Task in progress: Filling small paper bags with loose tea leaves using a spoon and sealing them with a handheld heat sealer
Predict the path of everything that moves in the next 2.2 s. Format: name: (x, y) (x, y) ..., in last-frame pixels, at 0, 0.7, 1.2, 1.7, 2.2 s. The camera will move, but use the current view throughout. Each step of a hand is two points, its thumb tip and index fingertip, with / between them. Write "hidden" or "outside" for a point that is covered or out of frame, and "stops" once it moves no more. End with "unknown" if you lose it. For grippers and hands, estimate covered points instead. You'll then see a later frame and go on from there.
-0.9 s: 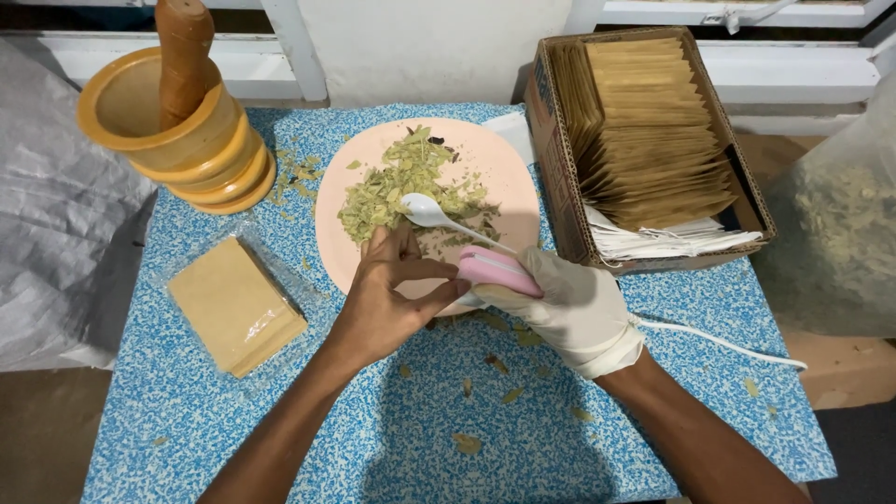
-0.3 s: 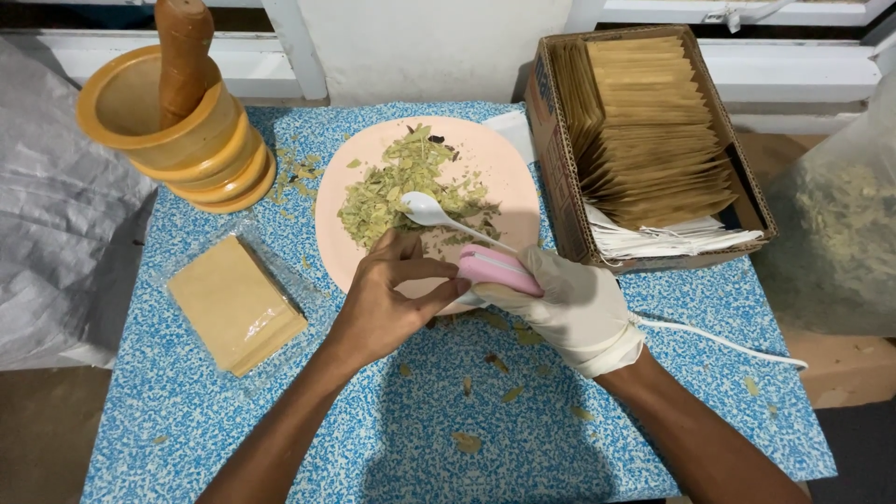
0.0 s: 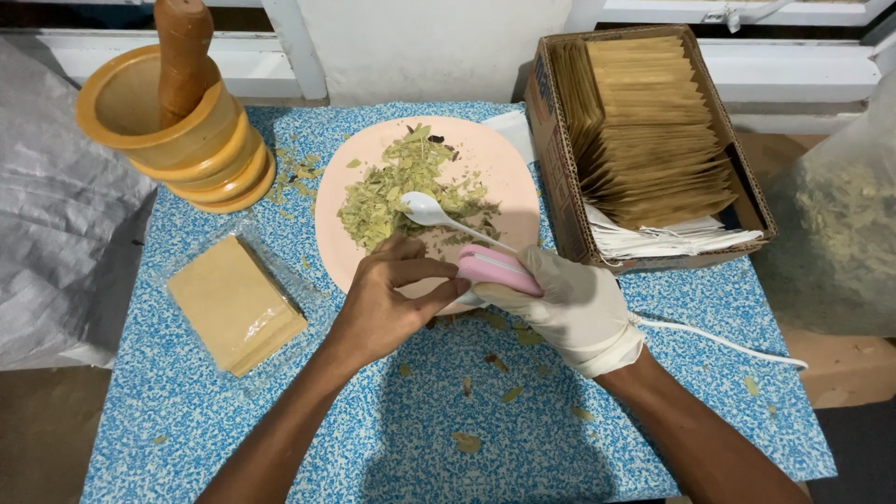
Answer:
right hand: (486, 312)/(503, 269) (508, 312)/(488, 262) (525, 305)/(478, 261) (507, 298)/(485, 262) (492, 287)/(481, 256)

